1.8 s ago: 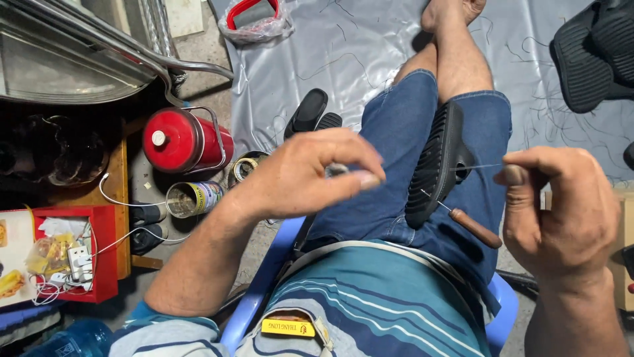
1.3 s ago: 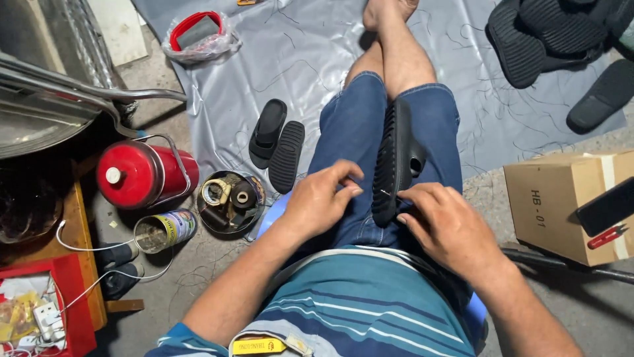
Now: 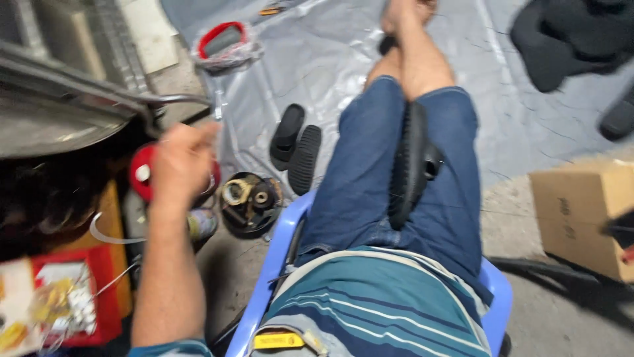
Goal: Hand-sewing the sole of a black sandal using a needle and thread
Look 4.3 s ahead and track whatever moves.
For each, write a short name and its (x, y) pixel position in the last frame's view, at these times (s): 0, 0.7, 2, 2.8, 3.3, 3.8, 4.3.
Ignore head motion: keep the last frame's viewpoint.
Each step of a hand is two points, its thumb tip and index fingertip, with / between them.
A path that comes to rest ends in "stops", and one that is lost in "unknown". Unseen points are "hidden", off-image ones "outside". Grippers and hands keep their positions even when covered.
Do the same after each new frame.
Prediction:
left hand: (208, 142)/(218, 129) (107, 180)/(114, 146) (315, 240)/(319, 244) (401, 224)/(396, 190) (399, 220)/(396, 202) stops
right hand: (556, 22)/(549, 24) outside outside (425, 220)/(422, 209) (438, 221)/(416, 202) (439, 223)/(413, 206) (438, 225)/(411, 204)

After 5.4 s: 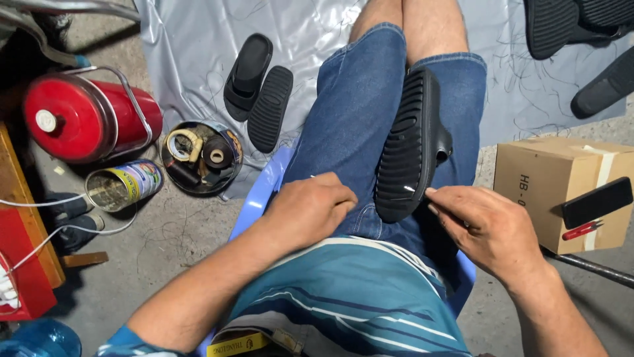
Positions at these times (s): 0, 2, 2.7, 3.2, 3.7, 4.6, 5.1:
black slide sandal: (412, 146) (418, 148) (423, 153) (422, 155) (426, 153) (422, 154) (421, 152)
wooden-handled sewing awl: (428, 196) hidden hidden (441, 197) (446, 208) (444, 204) (443, 201)
thin dark sewing thread: hidden (453, 200) (407, 217) (424, 193) (417, 212) (412, 187) hidden
left hand: (358, 211)/(363, 206) (393, 215)/(399, 213) (396, 215)/(403, 215) (392, 215)/(402, 216) (387, 217)/(401, 217) (381, 204)/(394, 188) (305, 146)/(299, 156)
right hand: (433, 212)/(427, 195) outside (412, 228)/(411, 219) (432, 197)/(429, 191) (438, 216)/(439, 211) (421, 186)/(418, 181) (448, 226)/(432, 192)

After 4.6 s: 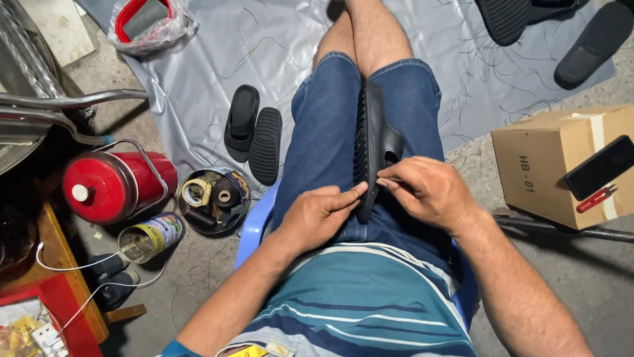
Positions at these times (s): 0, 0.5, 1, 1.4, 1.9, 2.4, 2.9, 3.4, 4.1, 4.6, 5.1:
wooden-handled sewing awl: (405, 190) (402, 188) hidden hidden hidden (387, 189) (384, 189) hidden hidden hidden hidden
left hand: (354, 203)/(362, 186) (277, 166)/(276, 176) (366, 202)/(366, 161) (366, 202)/(367, 162) (376, 198)/(371, 157) (351, 201)/(353, 181) (358, 191)/(362, 171) (355, 198)/(380, 173) (367, 204)/(373, 200) (359, 216)/(366, 207) (351, 258)/(366, 265)
right hand: (383, 179)/(379, 175) (411, 210)/(392, 182) (414, 195)/(380, 181) (412, 198)/(378, 181) (402, 194)/(386, 184) (399, 196)/(387, 186) (393, 195)/(383, 189) (457, 203)/(423, 169) (394, 192)/(393, 191) (474, 169)/(470, 146) (384, 174)/(379, 169)

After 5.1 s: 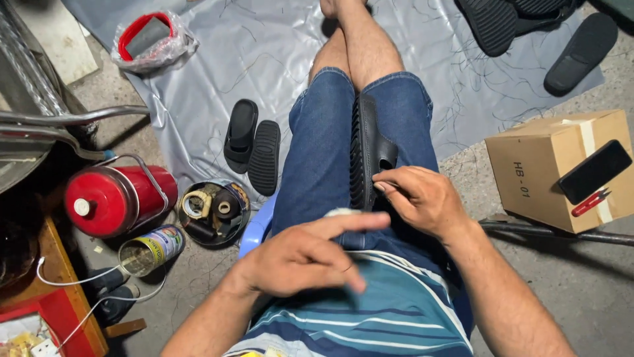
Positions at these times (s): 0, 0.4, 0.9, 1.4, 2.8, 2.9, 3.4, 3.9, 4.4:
black slide sandal: (369, 157) (367, 160) (367, 163) (367, 161) (369, 184) (368, 186) (363, 178) (363, 174) (360, 181)
wooden-handled sewing awl: hidden hidden (394, 194) hidden (385, 239) (384, 237) (378, 229) hidden hidden
left hand: (347, 269)/(361, 276) (348, 214)/(359, 197) (270, 170)/(265, 172) (365, 211)/(364, 169) (372, 259)/(368, 218) (369, 258)/(365, 220) (331, 261)/(336, 258) (348, 239)/(362, 222) (376, 255)/(382, 228)
right hand: (378, 188)/(373, 183) (378, 187)/(374, 183) (413, 204)/(384, 188) (405, 199)/(379, 190) (398, 251)/(385, 239) (396, 252)/(381, 239) (397, 244)/(377, 225) (395, 245)/(375, 222) (440, 255)/(399, 225)

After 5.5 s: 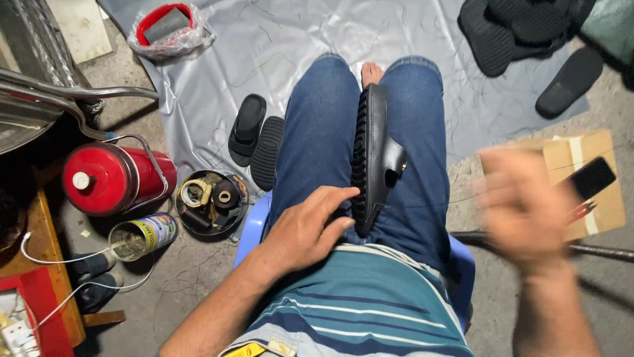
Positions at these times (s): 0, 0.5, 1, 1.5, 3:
left hand: (349, 223)/(358, 200) (350, 276)/(365, 248) (337, 212)/(349, 198) (358, 214)/(360, 171) (375, 223)/(377, 178)
right hand: (503, 180)/(511, 157) (387, 199)/(384, 189) (394, 216)/(388, 198) (412, 213)/(381, 194) (395, 220)/(388, 204)

